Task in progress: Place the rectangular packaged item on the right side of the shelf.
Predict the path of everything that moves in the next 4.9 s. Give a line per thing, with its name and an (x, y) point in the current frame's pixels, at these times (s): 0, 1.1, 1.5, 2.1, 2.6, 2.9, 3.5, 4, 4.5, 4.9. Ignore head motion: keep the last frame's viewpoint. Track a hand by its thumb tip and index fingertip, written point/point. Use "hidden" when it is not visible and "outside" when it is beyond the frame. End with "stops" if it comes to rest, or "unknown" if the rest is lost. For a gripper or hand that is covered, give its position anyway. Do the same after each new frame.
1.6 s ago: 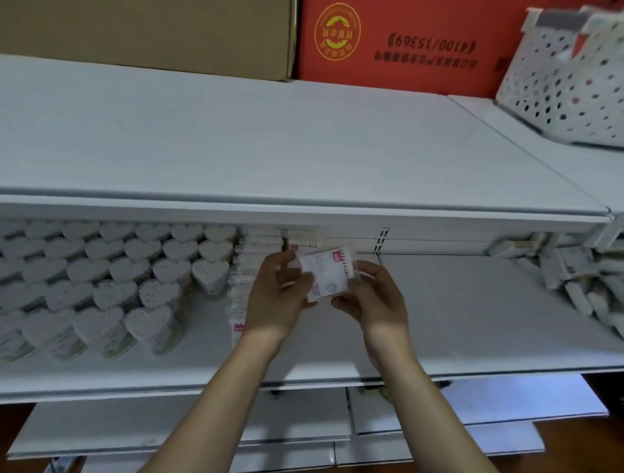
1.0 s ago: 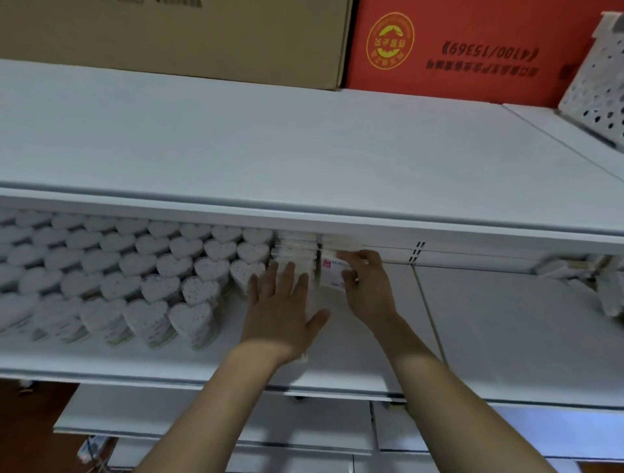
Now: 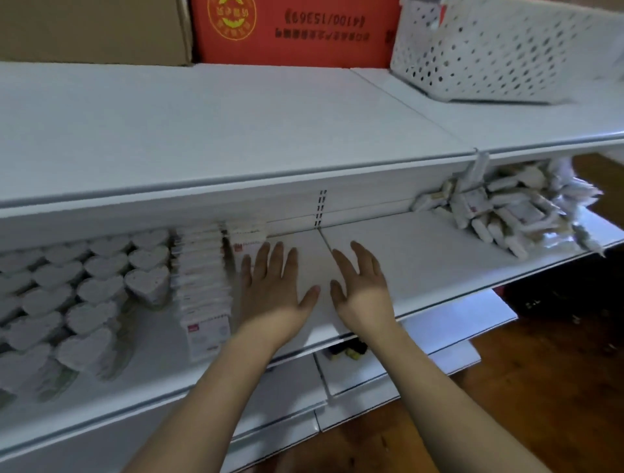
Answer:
white cotton swab packet: hidden hidden hidden (621, 158) (621, 158) (621, 158) (621, 158) (563, 165) (608, 175) (601, 189)
white cotton swab packet: hidden hidden hidden hidden hidden (597, 191) (582, 187) (580, 190) (565, 182) (557, 196)
white cotton swab packet: hidden hidden (589, 224) (598, 200) (578, 206) (585, 207) (567, 188) (566, 188) hidden hidden
left hand: (318, 280)/(290, 243) (549, 229)/(528, 203) (574, 215)/(556, 198) (602, 199)/(584, 201) (579, 190)/(566, 199) (586, 189)/(570, 199) (585, 183)/(566, 186) (588, 188)/(566, 189) (574, 187)/(558, 184) (576, 195)/(551, 191)
right hand: (336, 282)/(338, 254) (567, 230)/(570, 217) (585, 223)/(591, 217) (617, 213)/(608, 210) (582, 197)/(578, 196) (609, 196)/(607, 194) (603, 189)/(598, 185) (559, 168)/(556, 165) (599, 184)/(603, 174) (591, 193)/(592, 188)

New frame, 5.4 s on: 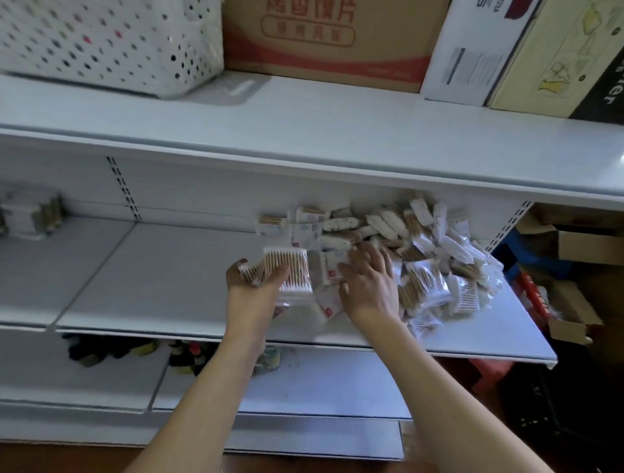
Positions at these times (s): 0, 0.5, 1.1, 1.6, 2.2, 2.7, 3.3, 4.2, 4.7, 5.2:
white cotton swab packet: (333, 266) (335, 261) (268, 262) (161, 263) outside (10, 230) (33, 231) hidden hidden hidden
white cotton swab packet: (289, 271) (261, 285) (238, 259) (105, 273) outside outside outside outside outside outside
white cotton swab packet: (255, 272) (237, 281) (222, 267) (89, 280) outside outside outside outside outside outside
left hand: (284, 264)/(254, 256) (264, 276)/(238, 266) (248, 261)/(223, 251) (118, 265)/(100, 259) outside outside outside outside outside outside
right hand: (343, 279)/(345, 269) (334, 277)/(338, 270) (278, 270)/(277, 262) (158, 261)/(172, 238) outside (12, 232)/(19, 215) (21, 235)/(44, 223) outside outside outside

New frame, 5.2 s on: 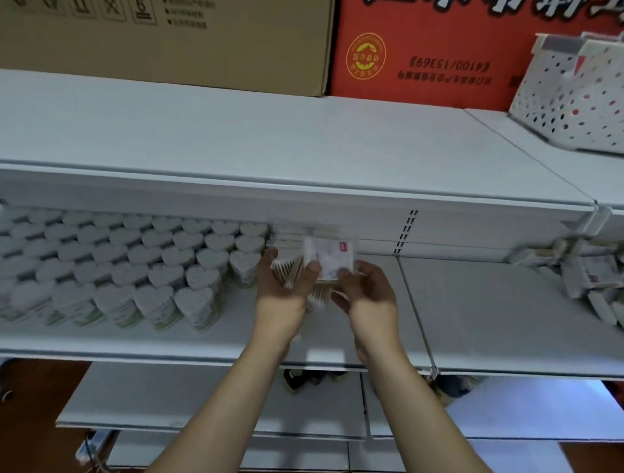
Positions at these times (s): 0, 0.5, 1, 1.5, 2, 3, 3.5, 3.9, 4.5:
white cotton swab packet: (330, 258) (330, 281) (331, 278) hidden hidden hidden hidden hidden hidden
white cotton swab packet: (289, 272) (282, 278) (294, 278) (340, 252) (330, 264) (322, 285) hidden hidden hidden
white cotton swab packet: (275, 268) (250, 266) (264, 267) (308, 263) (298, 255) (280, 272) (321, 275) (332, 278) (334, 293)
left hand: (310, 260)/(277, 245) (261, 270)/(247, 251) (277, 271)/(260, 248) (307, 252)/(299, 236) (313, 255)/(303, 239) (267, 264)/(265, 259) (315, 285)/(327, 267) (311, 276)/(306, 254) (306, 285)/(310, 256)
right hand: (342, 271)/(348, 267) (344, 277)/(336, 267) (340, 266)/(344, 251) (339, 260)/(353, 253) (336, 275)/(348, 254) (333, 279)/(332, 270) (332, 260)/(328, 270) (347, 289)/(349, 273) (346, 291)/(341, 267)

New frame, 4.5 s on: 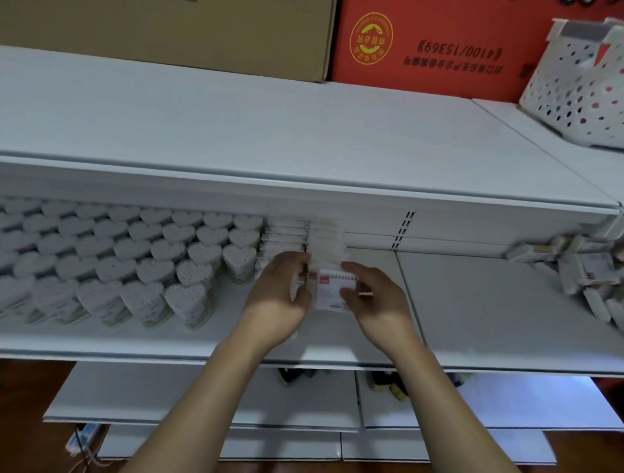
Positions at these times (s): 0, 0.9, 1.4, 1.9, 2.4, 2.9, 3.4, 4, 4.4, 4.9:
white cotton swab packet: hidden hidden hidden hidden hidden outside outside outside outside (620, 300)
white cotton swab packet: hidden hidden hidden hidden outside outside outside outside (623, 285) (612, 300)
left hand: (304, 282)/(309, 252) (314, 321)/(313, 272) (527, 372)/(512, 320) outside outside/(620, 308) outside outside outside outside outside/(623, 299)
right hand: (345, 288)/(340, 263) (358, 306)/(372, 277) (566, 373)/(574, 348) outside outside outside outside outside outside outside

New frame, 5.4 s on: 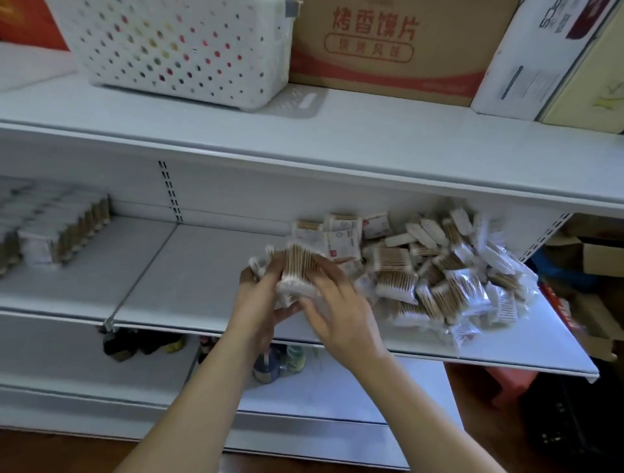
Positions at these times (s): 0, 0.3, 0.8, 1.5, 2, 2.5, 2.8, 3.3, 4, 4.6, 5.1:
white cotton swab packet: (301, 268) (221, 267) (81, 266) (41, 258) (40, 259) hidden hidden hidden outside hidden hidden
white cotton swab packet: (277, 265) (188, 285) (20, 283) outside outside outside outside outside outside outside outside
white cotton swab packet: (224, 267) (169, 269) (1, 279) hidden hidden hidden outside outside outside outside outside
white cotton swab packet: (256, 267) (156, 277) outside outside outside outside outside outside outside outside outside
left hand: (283, 254)/(281, 259) (186, 267)/(190, 267) (34, 272)/(40, 271) outside outside outside outside outside outside outside outside
right hand: (305, 296)/(307, 273) (225, 285)/(227, 261) (80, 270)/(73, 247) (40, 257)/(44, 242) (38, 257)/(51, 237) outside (10, 223)/(15, 215) outside (2, 242)/(4, 206) (28, 263)/(31, 248) outside

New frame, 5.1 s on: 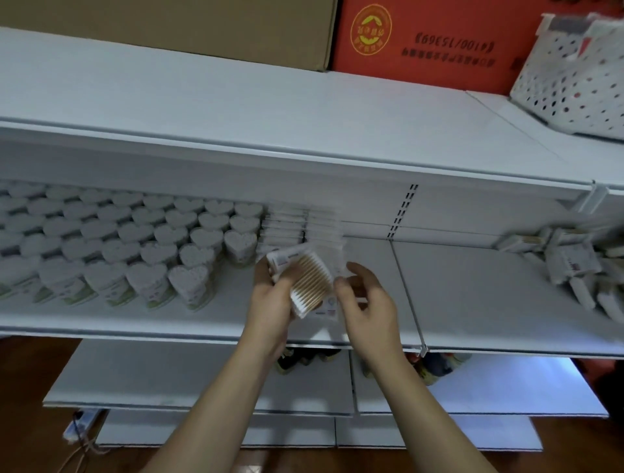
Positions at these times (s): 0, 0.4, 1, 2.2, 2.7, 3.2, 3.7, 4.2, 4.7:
white cotton swab packet: (309, 284) (384, 272) (419, 257) (369, 235) (356, 229) (369, 220) (369, 220) hidden hidden
white cotton swab packet: (283, 259) (345, 275) (383, 244) (337, 250) (334, 244) (369, 249) (391, 258) (366, 239) (356, 238)
left hand: (300, 265)/(292, 256) (341, 256)/(350, 256) (400, 257)/(387, 240) (335, 245)/(340, 241) (329, 234)/(336, 240) (365, 246)/(359, 237) (392, 239)/(386, 234) (367, 263)/(339, 227) (345, 299)/(340, 236)
right hand: (338, 279)/(344, 264) (399, 272)/(400, 263) (424, 252)/(424, 240) (379, 233)/(372, 222) (367, 229)/(367, 220) (371, 238)/(369, 218) (400, 248)/(398, 222) (375, 234)/(371, 224) (367, 240)/(368, 229)

